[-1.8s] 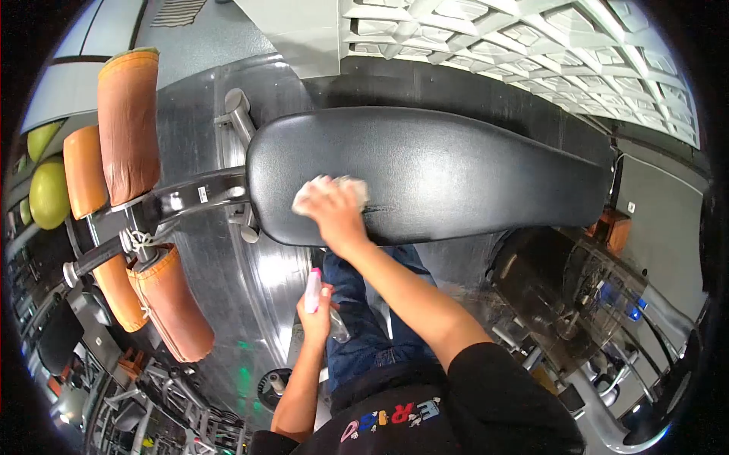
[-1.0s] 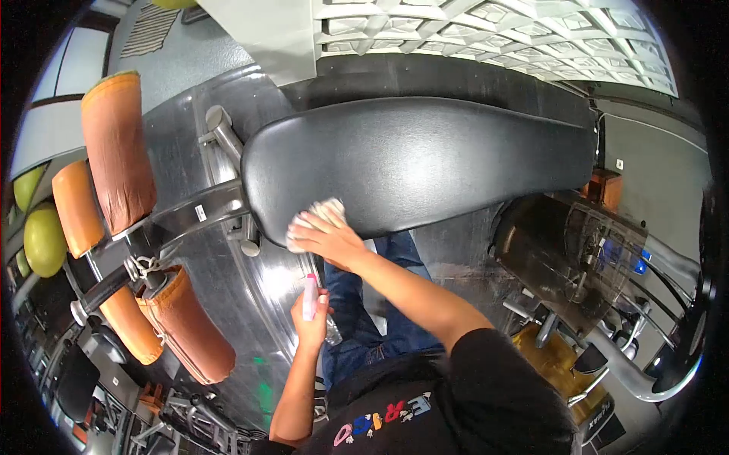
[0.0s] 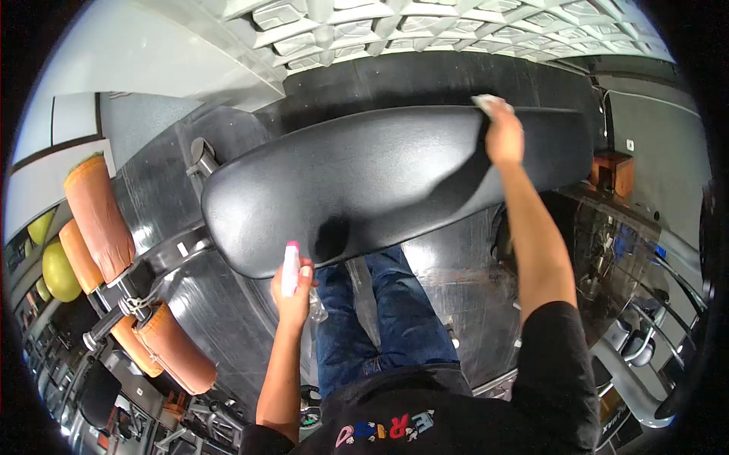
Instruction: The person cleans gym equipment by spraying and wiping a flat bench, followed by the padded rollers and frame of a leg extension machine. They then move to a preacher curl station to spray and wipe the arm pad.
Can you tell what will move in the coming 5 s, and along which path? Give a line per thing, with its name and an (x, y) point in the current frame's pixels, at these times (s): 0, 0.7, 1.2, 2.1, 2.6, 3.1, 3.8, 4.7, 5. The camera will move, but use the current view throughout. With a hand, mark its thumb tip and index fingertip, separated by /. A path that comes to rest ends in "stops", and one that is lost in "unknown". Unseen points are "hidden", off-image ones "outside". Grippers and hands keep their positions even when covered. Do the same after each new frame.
clear spray bottle with pink nozzle: (300, 282) (258, 297) (270, 333) (254, 341) (245, 312) (276, 342) (252, 331) (278, 326) (313, 300)
beige cleaning cloth: (491, 107) (481, 129) (212, 238) (229, 205) (212, 189) (192, 221) (263, 140) (332, 225) (325, 124)
left hand: (306, 266)/(307, 262) (250, 277)/(259, 280) (265, 320)/(270, 314) (250, 330)/(254, 328) (242, 300)/(245, 303) (276, 332)/(274, 333) (252, 320)/(250, 319) (282, 315)/(279, 317) (318, 286)/(312, 283)
right hand: (499, 119)/(487, 100) (482, 142)/(482, 120) (214, 254)/(204, 250) (244, 205)/(225, 203) (227, 195)/(206, 191) (190, 236)/(191, 232) (275, 141)/(263, 134) (345, 240)/(327, 238) (329, 141)/(313, 125)

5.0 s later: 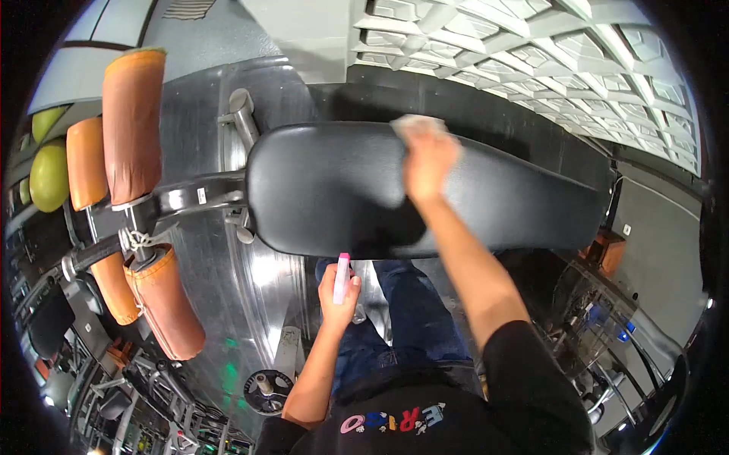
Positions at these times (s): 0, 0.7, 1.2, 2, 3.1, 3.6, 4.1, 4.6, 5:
clear spray bottle with pink nozzle: (345, 289) (395, 278) (399, 290) (274, 358) (205, 405) (174, 380) (186, 382) (207, 406) (210, 406)
beige cleaning cloth: (419, 130) (559, 189) (460, 228) (275, 247) (206, 370) (271, 387) (234, 379) (137, 314) (129, 303)
left hand: (356, 276)/(348, 272) (410, 269)/(399, 266) (411, 275)/(399, 268) (278, 345)/(274, 337) (194, 397)/(196, 386) (163, 376)/(170, 361) (177, 376)/(187, 370) (197, 398)/(205, 395) (195, 395)/(200, 387)
right hand: (416, 147)/(408, 126) (553, 200)/(560, 183) (458, 245)/(451, 234) (290, 261)/(277, 239) (197, 366)/(198, 350) (267, 389)/(263, 368) (223, 381)/(227, 357) (146, 326)/(138, 315) (122, 293)/(122, 290)

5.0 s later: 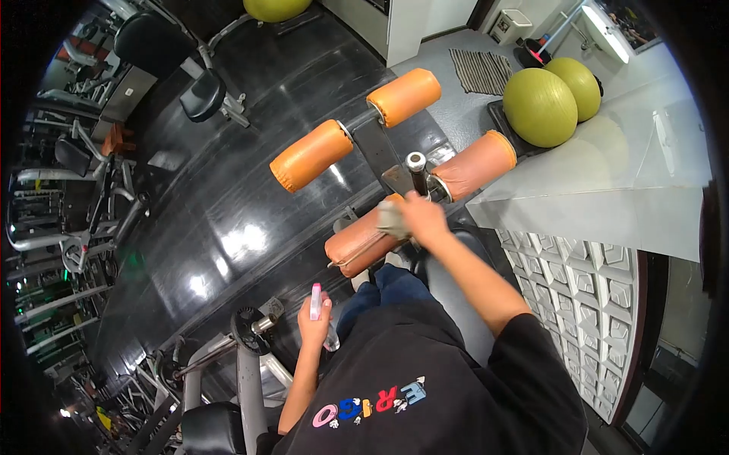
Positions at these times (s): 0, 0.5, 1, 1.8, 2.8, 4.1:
clear spray bottle with pink nozzle: (320, 314) (336, 273) (339, 299) (312, 274) (304, 274) (352, 253)
beige cleaning cloth: (394, 220) (378, 255) (387, 230) (366, 255) (356, 271) (421, 237)
left hand: (328, 299)/(324, 296) (346, 253)/(342, 253) (345, 280)/(340, 270) (322, 252)/(314, 237) (318, 257)/(321, 242) (370, 242)/(360, 246)
right hand: (406, 215)/(399, 209) (385, 263)/(372, 253) (387, 243)/(381, 228) (374, 253)/(368, 240) (365, 280)/(354, 266) (429, 243)/(424, 231)

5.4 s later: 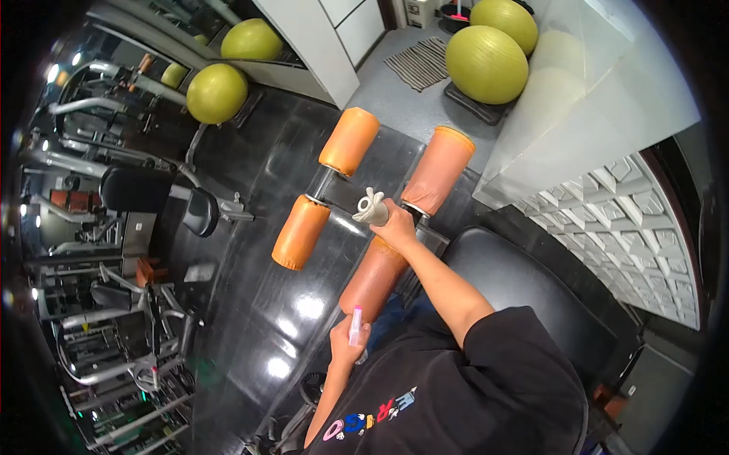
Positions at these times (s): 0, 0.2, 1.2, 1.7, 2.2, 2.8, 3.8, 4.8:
clear spray bottle with pink nozzle: (357, 332) (356, 325) (302, 318) (314, 315) (320, 316) (335, 312) (411, 231) (391, 276)
beige cleaning cloth: (371, 209) (374, 210) (349, 204) (345, 209) (423, 175) (366, 183) (473, 256) (457, 144)
left hand: (366, 324)/(361, 325) (370, 319)/(364, 318) (314, 318)/(310, 316) (327, 314)/(324, 311) (331, 309)/(328, 308) (346, 303)/(343, 303) (431, 213)/(419, 222) (403, 259)/(403, 253)
right hand: (372, 225)/(380, 204) (381, 232)/(375, 216) (353, 214)/(363, 195) (361, 215)/(362, 204) (405, 180)/(408, 184) (368, 184)/(365, 195) (472, 258)/(473, 252) (464, 149)/(457, 136)

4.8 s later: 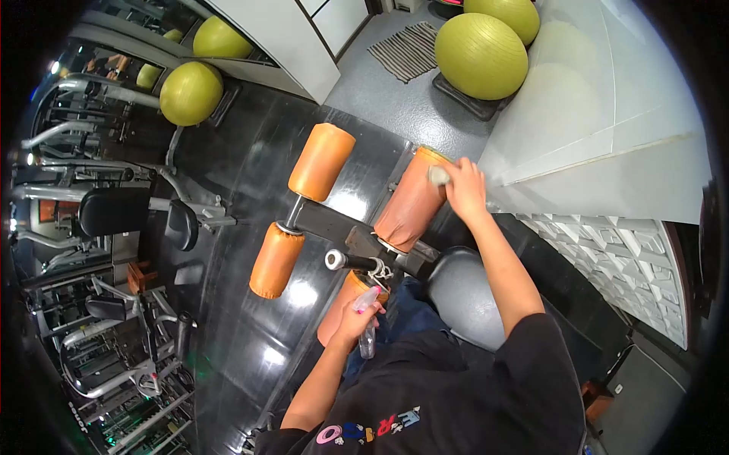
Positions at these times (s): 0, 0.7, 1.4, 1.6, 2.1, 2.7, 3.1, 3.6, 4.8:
clear spray bottle with pink nozzle: (366, 318) (365, 318) (378, 299) (392, 254) (382, 251) (393, 233) (437, 286) (414, 257) (283, 363)
beige cleaning cloth: (441, 176) (379, 225) (445, 185) (460, 195) (415, 201) (417, 228) (471, 152) (471, 185) (327, 310)
left hand: (378, 303)/(379, 292) (373, 302)/(377, 292) (391, 287)/(393, 276) (406, 239)/(397, 226) (394, 226)/(390, 216) (404, 211)/(401, 202) (450, 263)/(447, 251) (429, 237)/(418, 231) (288, 360)/(290, 340)
right hand: (450, 182)/(442, 166) (389, 225)/(389, 222) (457, 188)/(447, 177) (463, 196)/(459, 183) (428, 215)/(421, 194) (429, 241)/(420, 223) (475, 165)/(476, 148) (476, 194)/(481, 177) (332, 321)/(329, 291)

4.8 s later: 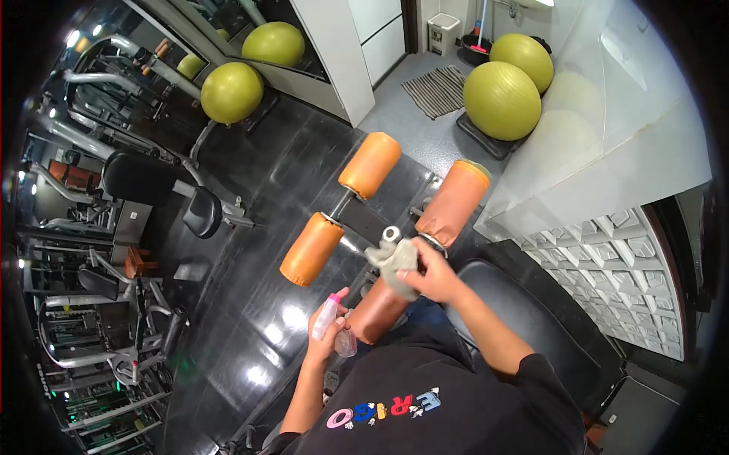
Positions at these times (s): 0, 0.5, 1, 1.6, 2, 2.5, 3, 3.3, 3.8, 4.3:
clear spray bottle with pink nozzle: (334, 325) (270, 346) (278, 368) (248, 377) (199, 339) (237, 292) (272, 267) (267, 274) (257, 249) (258, 229)
beige cleaning cloth: (394, 266) (306, 334) (303, 358) (273, 358) (225, 332) (297, 316) (328, 285) (336, 230) (294, 255) (273, 262)
left hand: (342, 320)/(344, 303) (279, 353)/(285, 343) (288, 373)/(287, 365) (259, 382)/(261, 375) (204, 348)/(209, 342) (245, 288)/(252, 285) (280, 266)/(279, 267) (273, 275)/(274, 274) (267, 247)/(268, 247) (269, 228)/(272, 228)
right hand: (400, 275)/(398, 249) (304, 344)/(308, 325) (307, 363)/(299, 344) (276, 366)/(285, 357) (239, 318)/(238, 312) (295, 312)/(301, 308) (325, 284)/(334, 281) (330, 239)/(343, 228) (300, 259)/(299, 251) (275, 268)/(279, 264)

